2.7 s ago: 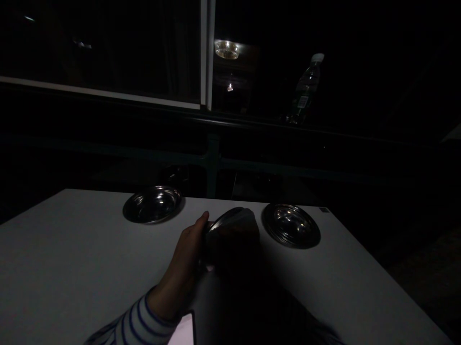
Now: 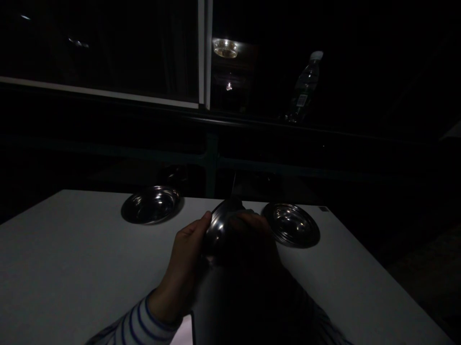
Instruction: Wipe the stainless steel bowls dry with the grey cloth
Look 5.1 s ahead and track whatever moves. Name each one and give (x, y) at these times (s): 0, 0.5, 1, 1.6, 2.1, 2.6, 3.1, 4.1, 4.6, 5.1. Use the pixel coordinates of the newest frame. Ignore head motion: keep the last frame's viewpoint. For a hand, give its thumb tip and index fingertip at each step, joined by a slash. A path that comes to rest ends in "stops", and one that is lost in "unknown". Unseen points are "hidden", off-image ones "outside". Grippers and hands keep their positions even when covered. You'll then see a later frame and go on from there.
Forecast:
stainless steel bowl: (226, 231) (231, 235) (232, 237) (228, 235) (231, 238) (230, 241) (231, 239) (227, 225) (226, 219) (226, 224)
grey cloth: (243, 215) (248, 215) (249, 213) (252, 213) (246, 215) (245, 217) (250, 214) (245, 214) stops
left hand: (216, 214)/(219, 226) (220, 217)/(218, 239) (217, 215)/(218, 233) (212, 211)/(215, 231) (216, 215)/(218, 234) (216, 215)/(219, 231) (218, 216)/(219, 234) (221, 218)/(226, 226) (206, 210)/(213, 221) (209, 214)/(210, 232)
right hand: (227, 246)/(228, 224) (222, 253)/(223, 227) (243, 229)/(239, 214) (256, 216)/(245, 209) (232, 244)/(232, 223) (237, 237)/(234, 220) (222, 251)/(226, 227) (221, 249)/(215, 233) unknown

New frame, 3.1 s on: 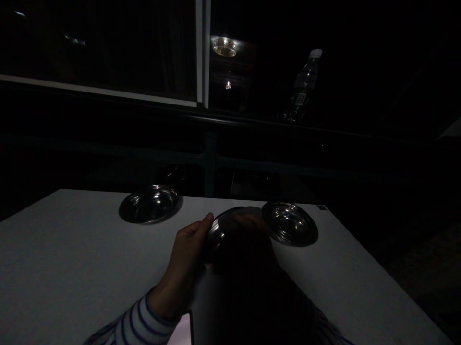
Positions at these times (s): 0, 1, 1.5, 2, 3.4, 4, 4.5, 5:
stainless steel bowl: (228, 239) (225, 224) (224, 218) (223, 224) (230, 226) (233, 228) (229, 228) (222, 224)
grey cloth: (248, 214) (243, 214) (243, 214) (243, 215) (249, 208) (238, 214) (239, 211) (236, 204)
left hand: (215, 215)/(217, 233) (219, 217)/(224, 226) (204, 210)/(211, 220) (207, 213)/(207, 232) (217, 215)/(220, 226) (217, 217)/(222, 224) (215, 216)/(220, 220) (210, 213)/(212, 224)
right hand: (220, 250)/(223, 226) (219, 249)/(213, 232) unknown

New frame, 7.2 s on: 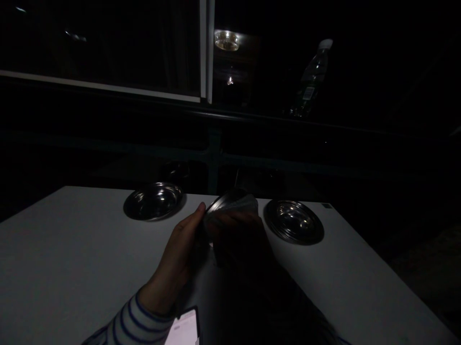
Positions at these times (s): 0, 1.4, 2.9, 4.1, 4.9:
stainless steel bowl: (227, 212) (223, 219) (219, 228) (223, 221) (220, 221)
grey cloth: (239, 206) (253, 202) (236, 211) (256, 200) (260, 198)
left hand: (208, 207)/(213, 216) (195, 203)/(201, 217) (198, 203)/(197, 232) (193, 200)/(197, 204) (194, 203)/(198, 219)
right hand: (219, 242)/(212, 222) (255, 226)/(251, 206) (233, 232)/(230, 214) (261, 215)/(254, 198) (263, 217)/(257, 199)

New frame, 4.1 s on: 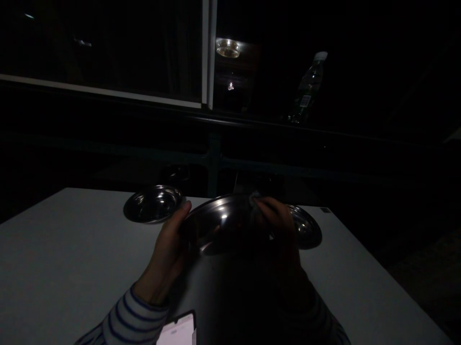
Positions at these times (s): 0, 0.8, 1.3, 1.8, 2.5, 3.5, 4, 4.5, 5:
grey cloth: (254, 203) (257, 201) (250, 206) (244, 208) (242, 209) (217, 220) (209, 224) (209, 224) (217, 223)
left hand: (193, 203)/(197, 206) (193, 206)/(198, 221) (201, 211)/(208, 227) (211, 213)/(210, 232) (220, 216)/(224, 215) (207, 210)/(210, 212) (208, 212)/(210, 223) (207, 211)/(208, 223) (205, 214)/(207, 233)
right hand: (259, 218)/(252, 201) (260, 220)/(254, 202) (251, 226)/(247, 206) (222, 245)/(218, 221) (244, 226)/(237, 212) (218, 245)/(212, 225) (213, 246)/(206, 224) (214, 247)/(206, 226) (222, 245)/(214, 224)

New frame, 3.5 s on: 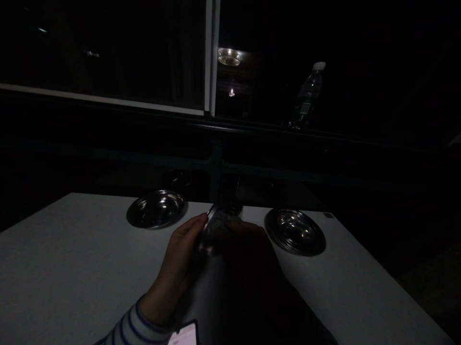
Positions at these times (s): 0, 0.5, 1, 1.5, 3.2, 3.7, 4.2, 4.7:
stainless steel bowl: (220, 222) (228, 224) (229, 225) (226, 230) (224, 230) (228, 235) (226, 244) (228, 248)
grey cloth: (220, 226) (212, 230) (212, 230) (220, 229) (255, 206) (256, 210) (251, 223) (250, 224)
left hand: (210, 216)/(213, 218) (211, 219)/(213, 230) (210, 217)/(211, 229) (208, 220)/(210, 240) (192, 205)/(202, 211) (202, 211)/(208, 216) (199, 222)/(210, 227) (202, 239)/(210, 250)
right hand: (220, 252)/(215, 231) (215, 252)/(208, 230) (217, 254)/(208, 232) (225, 252)/(217, 231) (263, 232)/(254, 211) (258, 238)/(256, 210) (256, 256)/(248, 223) (258, 233)/(251, 216)

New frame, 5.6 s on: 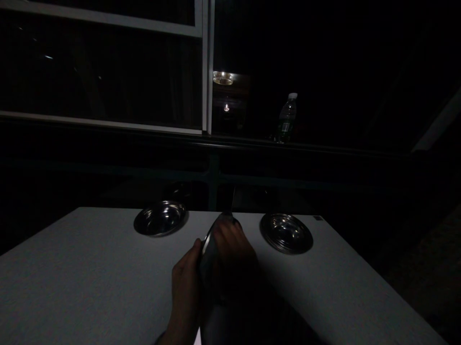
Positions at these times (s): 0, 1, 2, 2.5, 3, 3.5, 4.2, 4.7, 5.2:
stainless steel bowl: (218, 251) (216, 261) (209, 259) (213, 268) (212, 270) (213, 269) (211, 268) (212, 263) (212, 258)
grey cloth: (213, 244) (230, 235) (203, 260) (219, 237) (231, 236) (235, 235) (240, 238) (237, 230) (247, 242)
left hand: (205, 240)/(206, 256) (201, 244)/(208, 253) (194, 244)/(200, 255) (197, 249)/(203, 255) (198, 249)/(203, 257) (191, 249)/(197, 252) (186, 243)/(196, 243) unknown
right hand: (214, 259)/(213, 231) (217, 264)/(219, 237) (201, 278)/(200, 245) (210, 269)/(209, 242) (220, 268)/(218, 241) (229, 261)/(225, 234) (238, 267)/(231, 233) (240, 270)/(232, 233) (239, 267)/(246, 231)

